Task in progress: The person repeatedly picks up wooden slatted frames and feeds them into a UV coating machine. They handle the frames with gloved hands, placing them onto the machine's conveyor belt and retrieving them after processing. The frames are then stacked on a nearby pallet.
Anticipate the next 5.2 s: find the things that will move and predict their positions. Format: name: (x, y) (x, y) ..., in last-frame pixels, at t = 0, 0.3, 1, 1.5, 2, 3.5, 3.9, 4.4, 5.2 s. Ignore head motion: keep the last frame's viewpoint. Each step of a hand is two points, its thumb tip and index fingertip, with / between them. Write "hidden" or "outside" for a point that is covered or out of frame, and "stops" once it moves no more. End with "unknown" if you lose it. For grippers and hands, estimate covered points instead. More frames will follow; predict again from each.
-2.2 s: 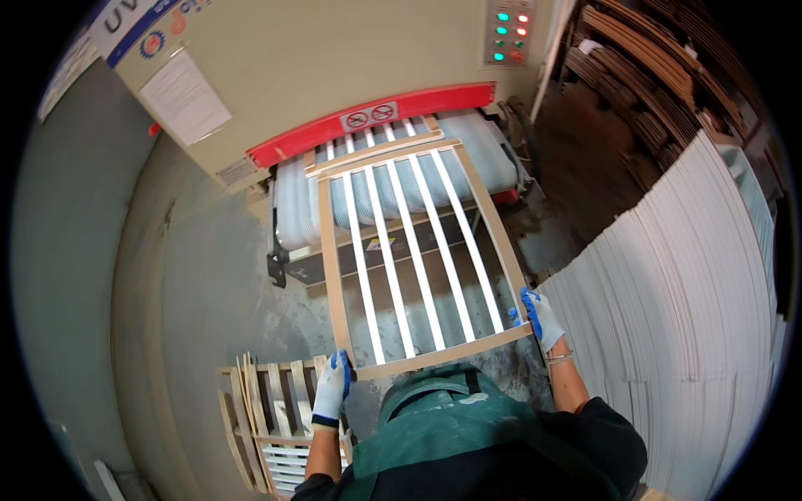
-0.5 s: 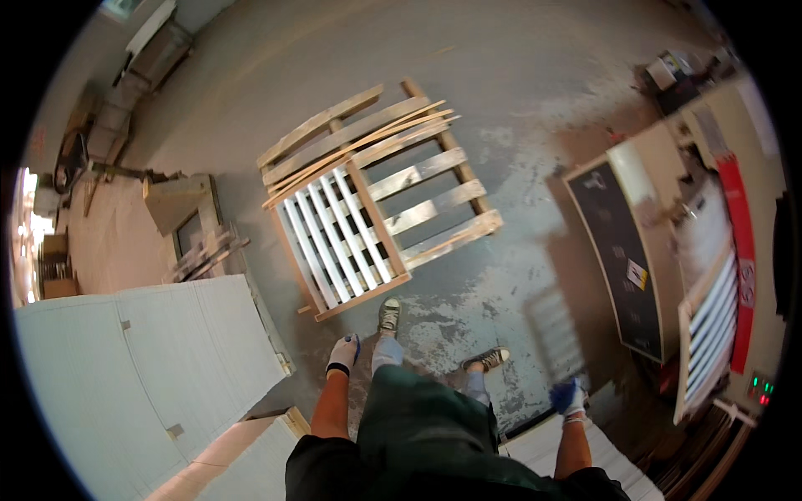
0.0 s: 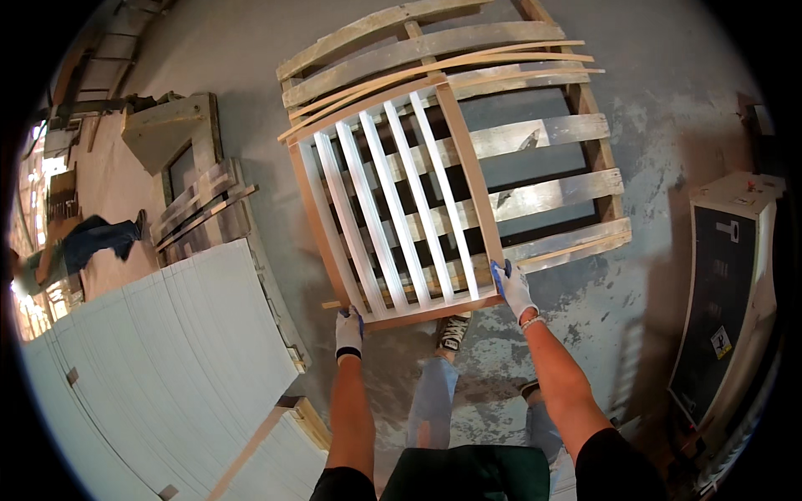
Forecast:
left hand: (352, 305)/(348, 309) (358, 317)/(365, 319) (458, 465)/(448, 437) (710, 462)/(704, 452) unknown
right hand: (496, 266)/(503, 263) (512, 264)/(512, 267) outside outside outside (686, 498)/(683, 494) outside outside outside

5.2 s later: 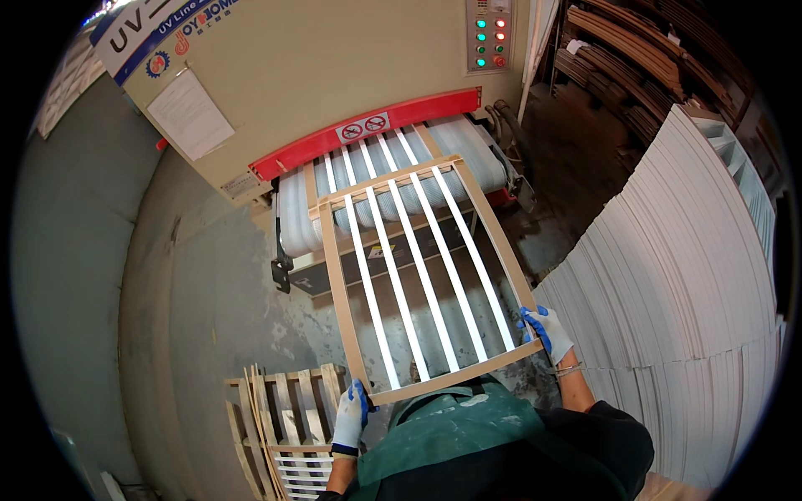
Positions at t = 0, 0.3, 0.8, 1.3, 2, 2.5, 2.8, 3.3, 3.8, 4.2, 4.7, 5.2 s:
wooden frame with white slats: (420, 273) (418, 271) (416, 253) (411, 237) (393, 214) (380, 182) stops
wooden frame with white slats: hidden hidden hidden hidden hidden hidden hidden (310, 484) (285, 494) (266, 485) (318, 391) (384, 268)
wooden frame with white slats: (305, 475) (305, 475) (305, 475) (305, 475) (305, 475) (305, 475) (305, 475) (311, 483) (289, 491) (274, 477) (333, 366) (389, 260)
left hand: (356, 382)/(369, 391) (356, 382)/(367, 391) (351, 361)/(364, 375) (344, 335)/(358, 349) (359, 419)/(375, 421) (379, 498)/(389, 498) outside outside outside outside (298, 444)/(310, 445) (327, 365)/(328, 364)
right hand: (528, 311)/(522, 312) (526, 311)/(519, 311) (525, 278)/(517, 288) (511, 254)/(504, 267) (500, 210)/(496, 219) (525, 286)/(525, 278) (404, 403)/(415, 411) (336, 444)/(339, 436) (317, 455)/(326, 452) (344, 449)/(357, 452) (473, 365)/(471, 377) (497, 271)/(498, 286)

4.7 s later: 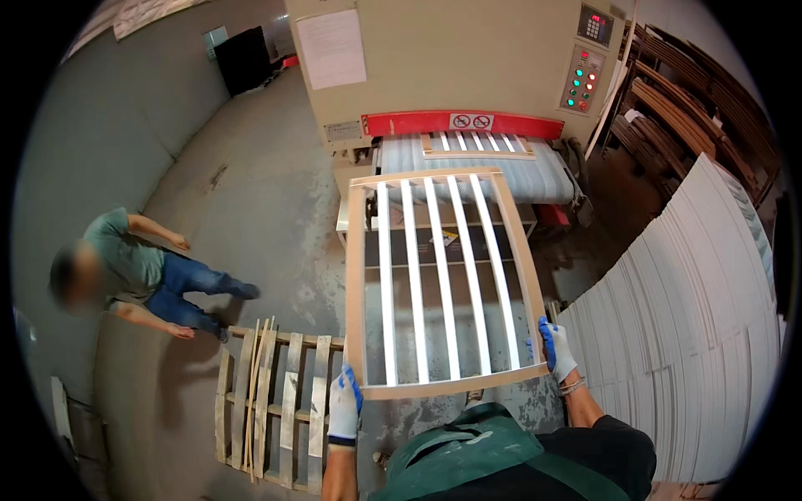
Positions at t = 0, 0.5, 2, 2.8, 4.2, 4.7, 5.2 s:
wooden frame with white slats: (445, 279) (499, 211) (501, 158) (501, 158) (501, 158) (501, 158) hidden
wooden frame with white slats: (444, 276) (490, 216) (491, 183) (517, 242) (515, 241) (509, 211) (487, 225)
left hand: (349, 374)/(354, 383) (395, 305)/(392, 307) (415, 251)/(423, 269) (430, 311)/(439, 323) (431, 309)/(439, 321) (430, 278)/(435, 293) (415, 269)/(422, 278)
right hand: (542, 318)/(536, 332) (562, 255)/(561, 267) (561, 242)/(559, 250) (574, 301)/(571, 303) (573, 297)/(569, 300) (573, 271)/(569, 274) (594, 262)/(592, 272)

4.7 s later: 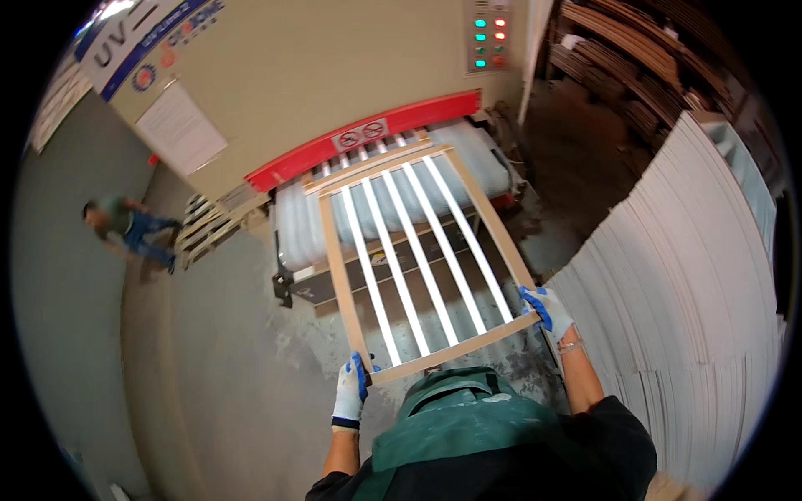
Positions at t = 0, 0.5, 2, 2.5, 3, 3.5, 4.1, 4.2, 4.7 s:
wooden frame with white slats: (420, 257) (416, 247) (478, 116) stops
wooden frame with white slats: (742, 169) (742, 169) (771, 237) (677, 214) (546, 310) (522, 341) (518, 303) (520, 297) (500, 263)
left hand: (356, 354)/(370, 360) (348, 328)/(360, 332) (613, 157)/(615, 153) (525, 287)/(516, 289) (435, 466)/(427, 471) (445, 485)/(437, 490) (442, 441)/(425, 439) (445, 438)/(423, 437) (423, 399)/(413, 390)
right hand: (524, 291)/(521, 293) (548, 282)/(548, 289) (728, 396)/(744, 369) (667, 399)/(673, 383) (624, 434)/(624, 413) (611, 430)/(607, 411) (608, 391)/(604, 370) (607, 384)/(603, 363) (616, 369)/(617, 341)

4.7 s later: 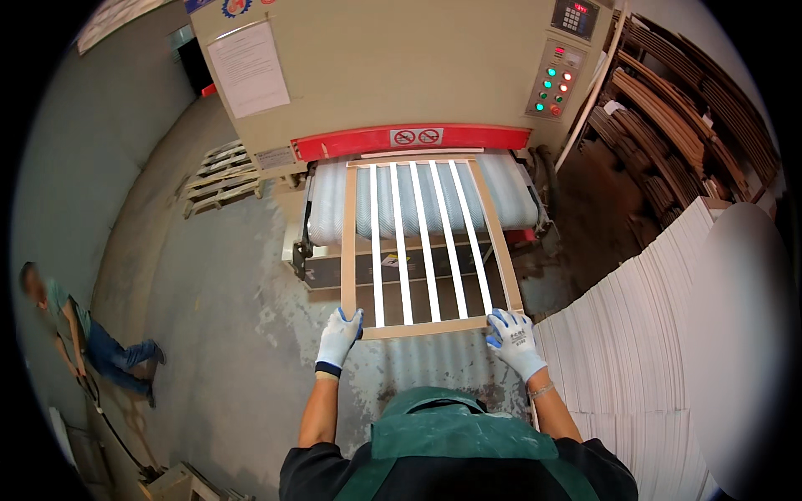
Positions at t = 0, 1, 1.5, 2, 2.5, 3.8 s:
wooden frame with white slats: (425, 240) (454, 218) (499, 218) stops
wooden frame with white slats: (739, 275) (760, 299) (757, 300) (727, 280) (689, 285) (448, 266)
left hand: (355, 320)/(352, 313) (412, 229)/(402, 225) (670, 205)/(664, 194) (705, 204)/(689, 197) (659, 221)/(647, 212) (375, 345)/(371, 354)
right hand: (490, 340)/(493, 318) (720, 346)/(743, 339) (725, 348)/(738, 345) (732, 344)/(733, 350) (706, 401)/(717, 387) (499, 364)/(498, 346)

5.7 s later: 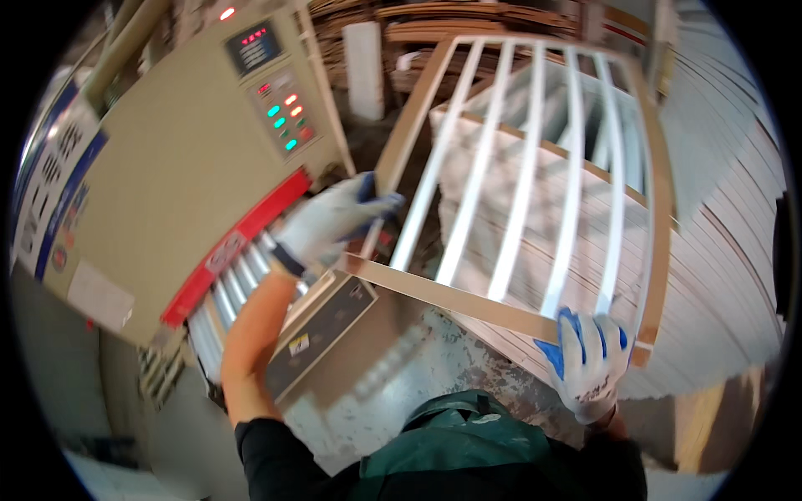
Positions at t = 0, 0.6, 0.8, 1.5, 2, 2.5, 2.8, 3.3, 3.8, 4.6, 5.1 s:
wooden frame with white slats: (520, 175) (370, 256) (324, 324) (288, 386) (271, 371) (256, 356) (252, 345) (265, 326) (260, 310) stops
wooden frame with white slats: (561, 123) (561, 123) (561, 123) (561, 123) (561, 123) (561, 123) (561, 123) (561, 123) (593, 119) (510, 209) (343, 341)
left hand: (390, 206)/(379, 201) (325, 367)/(313, 361) (303, 420)/(294, 418) (289, 459)/(285, 462) (269, 439)/(267, 440) (268, 436)/(270, 442) (264, 420)/(268, 430) (243, 403)/(245, 403) (309, 265)/(302, 245) (404, 320)/(394, 318) (338, 462)/(337, 467)
right hand: (562, 334)/(570, 318) (494, 380)/(484, 360) (454, 407)/(438, 392) (398, 435)/(383, 422) (378, 413)/(366, 398) (360, 393)/(349, 379) (356, 378)/(345, 366) (573, 230)/(592, 194) (602, 191)/(621, 172) (583, 354)/(582, 343) (476, 401)/(454, 394)

